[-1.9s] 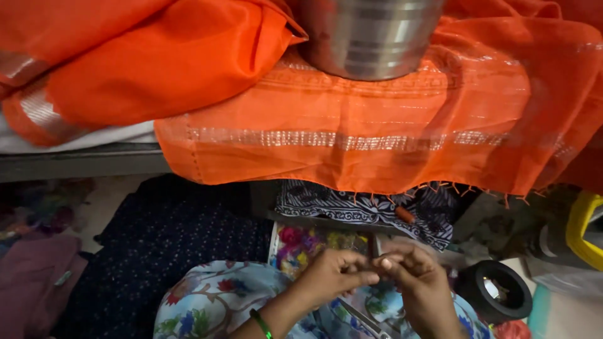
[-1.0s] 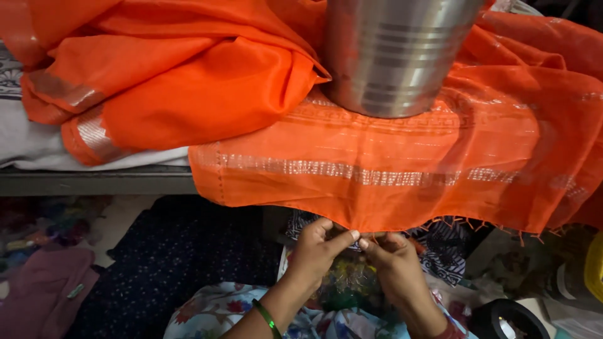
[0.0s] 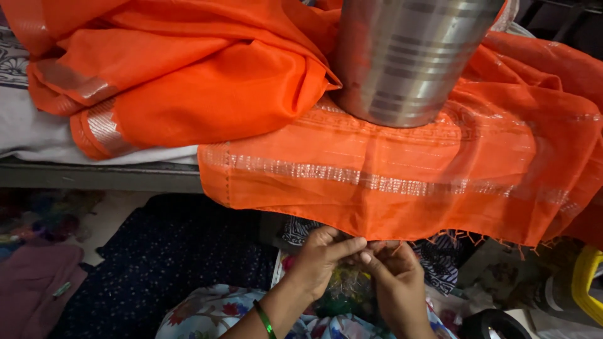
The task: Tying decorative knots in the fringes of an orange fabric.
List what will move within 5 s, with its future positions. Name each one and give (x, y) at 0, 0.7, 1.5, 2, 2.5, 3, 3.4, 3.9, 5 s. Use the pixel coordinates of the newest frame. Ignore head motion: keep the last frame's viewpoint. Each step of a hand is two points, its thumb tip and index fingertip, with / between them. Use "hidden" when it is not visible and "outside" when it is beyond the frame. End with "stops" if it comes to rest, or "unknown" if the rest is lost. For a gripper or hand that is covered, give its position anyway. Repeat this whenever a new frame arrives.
needle with orange thread: (366, 249) (368, 251) (384, 250) (368, 252) (376, 256) (373, 255) (364, 248) (375, 250) (369, 242)
right hand: (367, 256)/(372, 247) (372, 257)/(385, 250) (407, 247)/(400, 241) (381, 275)/(373, 255) (388, 265)/(386, 258) (384, 266)/(384, 260) (374, 250)/(372, 240) (381, 266)/(383, 253) (378, 246)/(377, 236)

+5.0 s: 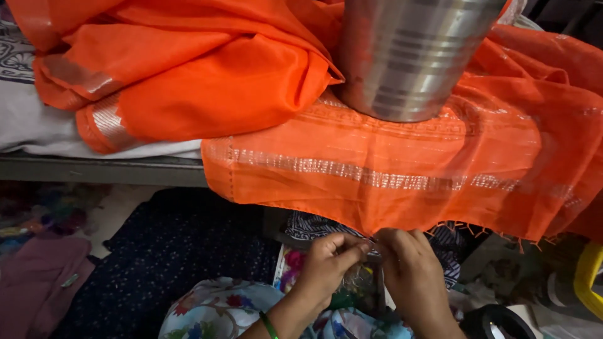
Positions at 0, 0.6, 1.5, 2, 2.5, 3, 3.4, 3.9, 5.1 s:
needle with orange thread: (373, 242) (362, 246) (370, 238) (365, 243) (368, 247) (366, 256) (365, 250) (368, 250) (371, 246)
left hand: (365, 247)/(367, 249) (362, 254)/(356, 247) (357, 244)/(358, 246) (359, 245)/(359, 244) (355, 244)/(352, 245) (358, 249)/(355, 250) (351, 238)/(347, 240) (349, 236)/(355, 237) (360, 252)/(358, 248)
right hand: (382, 247)/(382, 237) (373, 253)/(365, 241) (377, 240)/(385, 235) (373, 249)/(372, 240) (380, 258)/(383, 250) (371, 270)/(376, 260) (375, 263)/(373, 257) (386, 268)/(377, 256) (386, 250)/(388, 241)

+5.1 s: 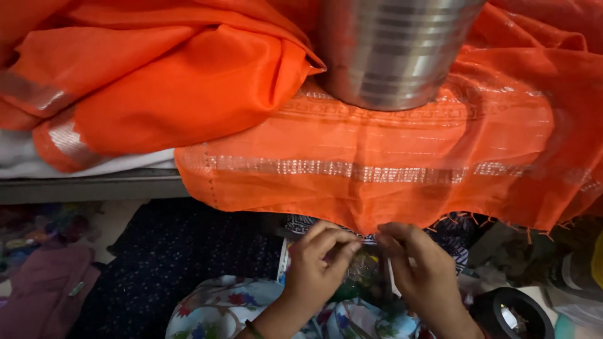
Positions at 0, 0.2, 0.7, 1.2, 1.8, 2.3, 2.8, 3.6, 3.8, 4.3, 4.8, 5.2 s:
needle with orange thread: (368, 237) (363, 239) (361, 241) (378, 239) (361, 234) (358, 239) (364, 244) (373, 246) (384, 245) (370, 239) (354, 234) (360, 237)
left hand: (356, 245)/(355, 241) (356, 244)/(356, 242) (360, 250)/(357, 249) (369, 245)/(372, 238) (357, 241)/(354, 237) (354, 244)/(350, 234) (357, 247)/(353, 246) (365, 250)/(363, 246) (364, 258)/(378, 244) (368, 256)/(365, 247) (351, 235)/(348, 235) (353, 241)/(351, 236)
right hand: (385, 241)/(387, 231) (367, 245)/(367, 236) (367, 244)/(359, 239) (382, 254)/(382, 243) (371, 242)/(369, 214) (372, 247)/(367, 234) (375, 253)/(371, 247) (378, 263)/(382, 252) (388, 265)/(391, 254) (378, 250)/(383, 225) (362, 240)/(363, 229) (370, 247)/(368, 237)

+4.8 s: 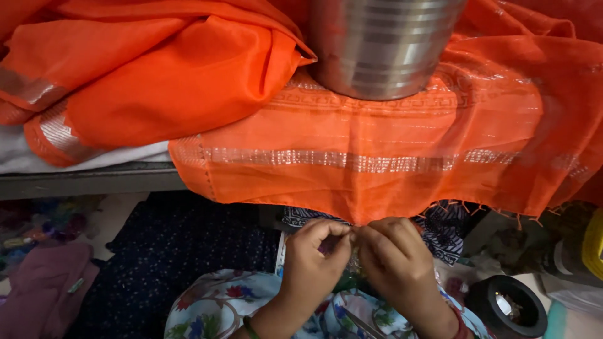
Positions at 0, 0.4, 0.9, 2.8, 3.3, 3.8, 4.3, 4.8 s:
metal scissors: (373, 327) (373, 327) (373, 327) (382, 276) (389, 319) stops
needle with orange thread: (354, 233) (360, 236) (364, 236) (327, 230) (345, 272) (375, 314) (384, 287) (376, 288)
left hand: (351, 234)/(348, 234) (353, 240)/(351, 235) (355, 240)/(351, 238) (326, 231)/(322, 230) (347, 271)/(346, 268) (373, 314)/(371, 310) (376, 291)/(377, 285) (372, 283)/(369, 282)
right hand: (362, 239)/(363, 228) (371, 246)/(369, 235) (379, 247)/(377, 241) (395, 327)/(399, 298) unknown

